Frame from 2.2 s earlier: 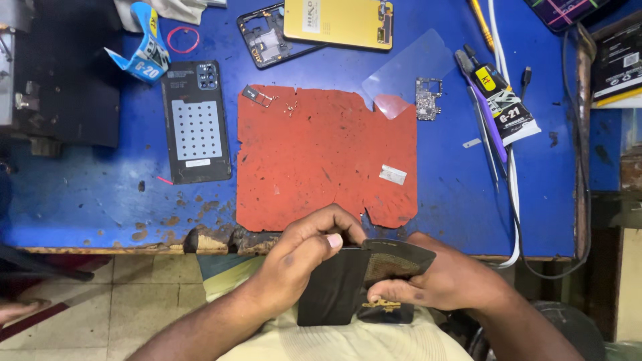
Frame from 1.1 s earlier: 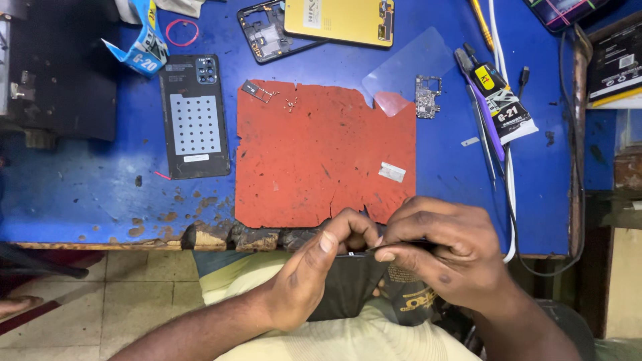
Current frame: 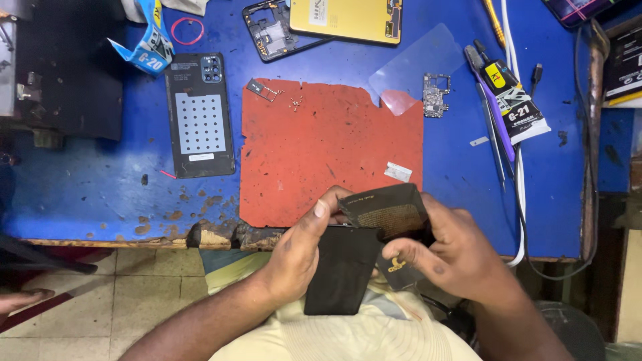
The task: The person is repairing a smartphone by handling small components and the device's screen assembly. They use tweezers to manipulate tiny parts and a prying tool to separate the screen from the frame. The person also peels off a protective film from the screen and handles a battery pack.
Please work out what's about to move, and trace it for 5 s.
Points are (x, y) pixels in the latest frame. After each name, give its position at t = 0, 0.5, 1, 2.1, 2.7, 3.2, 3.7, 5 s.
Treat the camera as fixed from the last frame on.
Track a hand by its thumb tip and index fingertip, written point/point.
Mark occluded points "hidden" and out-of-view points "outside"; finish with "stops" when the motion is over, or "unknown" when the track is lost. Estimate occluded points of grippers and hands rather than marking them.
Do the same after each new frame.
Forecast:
black smartphone with screen and open back: (341, 271) (334, 272) (297, 215) (319, 173) (333, 168) (385, 171) (354, 148) (350, 159)
black plastic card with gold print: (391, 231) (387, 266) (381, 240) (399, 199) (410, 195) (451, 170) (431, 168) (456, 222)
left hand: (321, 201)/(368, 213) (308, 214)/(339, 221) (215, 155)/(273, 152) (232, 101)/(295, 84) (259, 102)/(295, 83) (377, 208)/(372, 146) (401, 210)/(408, 188) (383, 194)/(365, 166)
right hand: (389, 245)/(391, 209) (370, 281)/(375, 238) (382, 261)/(374, 214) (402, 209)/(379, 168) (410, 214)/(393, 160) (458, 196)/(431, 143) (433, 189)/(416, 164) (440, 218)/(453, 201)

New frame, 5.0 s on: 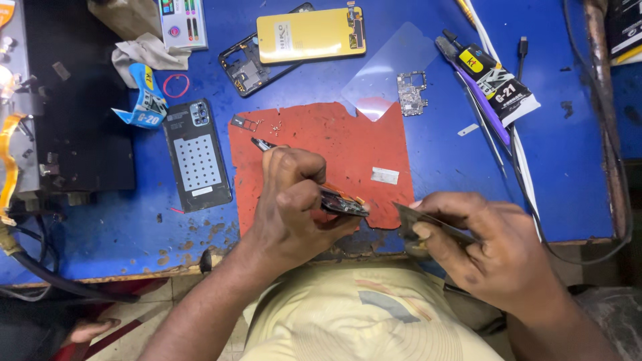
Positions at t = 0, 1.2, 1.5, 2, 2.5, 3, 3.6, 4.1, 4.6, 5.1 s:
black smartphone with screen and open back: (313, 183) (341, 179) (347, 174) (351, 171) (344, 160) (351, 158) (350, 158) (345, 156) (338, 152) (327, 144)
black plastic card with gold print: (436, 231) (439, 245) (439, 236) (438, 228) (441, 194) (452, 183) (448, 183) (448, 187) (438, 180) (420, 171)
left hand: (362, 209)/(315, 193) (385, 194)/(348, 183) (399, 202)/(370, 181) (413, 207)/(386, 177) (397, 177)/(395, 149) (407, 176)/(396, 133) (403, 173)/(401, 148) (404, 172)/(389, 138) (391, 173)/(370, 133) (367, 161)/(363, 126)
right hand: (421, 227)/(430, 209) (419, 227)/(431, 215) (423, 230)/(432, 209) (429, 230)/(435, 208) (429, 198)/(438, 190) (434, 189)/(443, 174) (428, 189)/(434, 180) (420, 189)/(422, 173) (409, 181)/(404, 172) (389, 163)/(390, 150)

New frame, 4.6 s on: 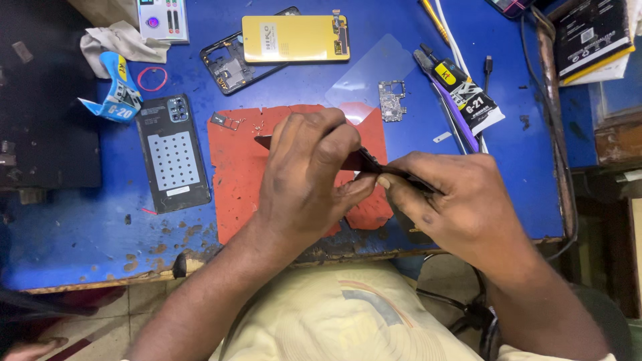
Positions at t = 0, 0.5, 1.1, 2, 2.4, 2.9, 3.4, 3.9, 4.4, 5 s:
black smartphone with screen and open back: (321, 155) (311, 147) (305, 137) (300, 138) (304, 138) (302, 137) (299, 138) (301, 144) (311, 156) (314, 161)
black plastic card with gold print: (416, 185) (400, 175) (386, 171) (378, 173) (382, 174) (380, 180) (375, 183) (391, 193) (392, 202) (391, 196)
left hand: (372, 177)/(354, 136) (349, 165)/(348, 130) (334, 154)/(336, 122) (322, 154)/(320, 120) (325, 155)/(327, 120) (324, 153)/(325, 118) (323, 156)/(321, 121) (327, 166)/(324, 129) (342, 168)/(344, 146) (346, 166)/(344, 150)
right hand: (389, 185)/(384, 177) (371, 167)/(372, 154) (360, 160)/(359, 147) (342, 160)/(351, 150) (348, 163)/(355, 149) (347, 160)/(355, 148) (348, 166)/(351, 154) (359, 172)/(365, 164) (373, 185)/(378, 172) (370, 189)/(379, 178)

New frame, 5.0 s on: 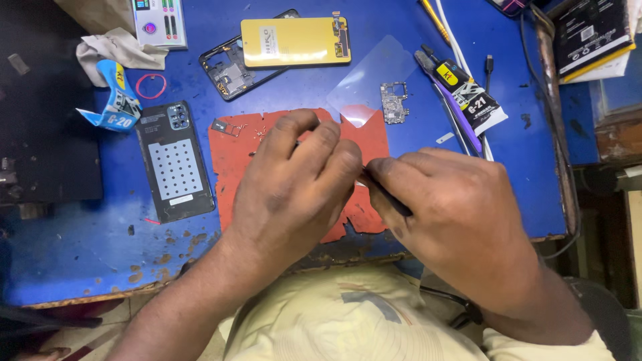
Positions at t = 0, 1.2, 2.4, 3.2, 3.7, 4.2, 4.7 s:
black smartphone with screen and open back: (313, 162) (304, 151) (300, 149) (302, 148) (305, 148) stops
black plastic card with gold print: (391, 197) (378, 186) (371, 175) (367, 173) (366, 173) (356, 174) (344, 174)
left hand: (345, 167)/(344, 151) (320, 163)/(321, 136) (317, 159)/(325, 124) (319, 167)/(326, 126) (303, 172)/(327, 137) (297, 176)/(323, 138) (308, 168)/(327, 135)
right hand: (370, 190)/(379, 179) (345, 171)/(348, 158) (341, 169)/(343, 162) (342, 170)/(353, 172) (341, 173)/(348, 170) (332, 175)/(344, 171) (324, 170)/(334, 167)

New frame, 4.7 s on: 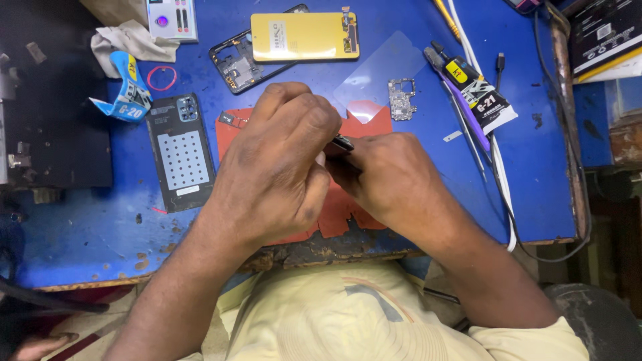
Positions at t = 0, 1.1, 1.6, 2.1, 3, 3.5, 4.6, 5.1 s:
black smartphone with screen and open back: (313, 138) (307, 156) (319, 162) (300, 158) (295, 151) (291, 163) (355, 172) (348, 197)
black plastic card with gold print: (348, 170) (357, 195) (366, 224) (353, 230) (426, 161) (389, 167) (405, 218) (472, 225)
left hand: (313, 162)/(332, 128) (342, 152)/(320, 137) (359, 166)/(329, 142) (334, 157)/(301, 136) (296, 99)/(301, 110) (285, 147)/(326, 126) (363, 193)/(384, 123) (364, 238)/(382, 144)
right hand: (328, 166)/(338, 163) (344, 188)/(351, 187) (342, 201)/(347, 192) (328, 200)/(336, 193) (392, 140)/(400, 124) (352, 176)/(362, 154) (385, 218)/(383, 200) (420, 221)/(429, 208)

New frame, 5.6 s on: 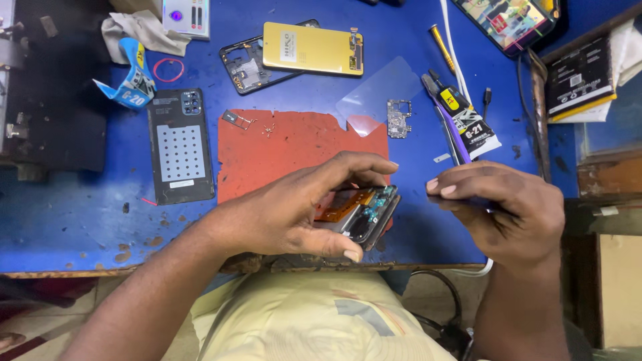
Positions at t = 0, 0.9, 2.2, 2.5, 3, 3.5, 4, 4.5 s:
black smartphone with screen and open back: (349, 213) (332, 232) (307, 182) (310, 179) (314, 185) (316, 186) (313, 185) (293, 182)
black plastic card with gold print: (471, 204) (415, 217) (363, 192) (361, 201) (363, 217) (368, 217) (353, 215) (367, 220)
left hand: (359, 262)/(387, 166) (323, 285)/(368, 161) (327, 146)/(343, 155) (324, 151)/(338, 162) (324, 166)/(345, 172) (312, 165)/(341, 175) (315, 164)/(342, 173) (296, 155)/(324, 160)
right hand: (437, 194)/(452, 188) (393, 213)/(390, 201) (342, 194)/(339, 178) (341, 196)/(357, 194) (334, 205)/(343, 192) (342, 205)/(356, 200) (319, 208)/(313, 194) (334, 204)/(355, 196)

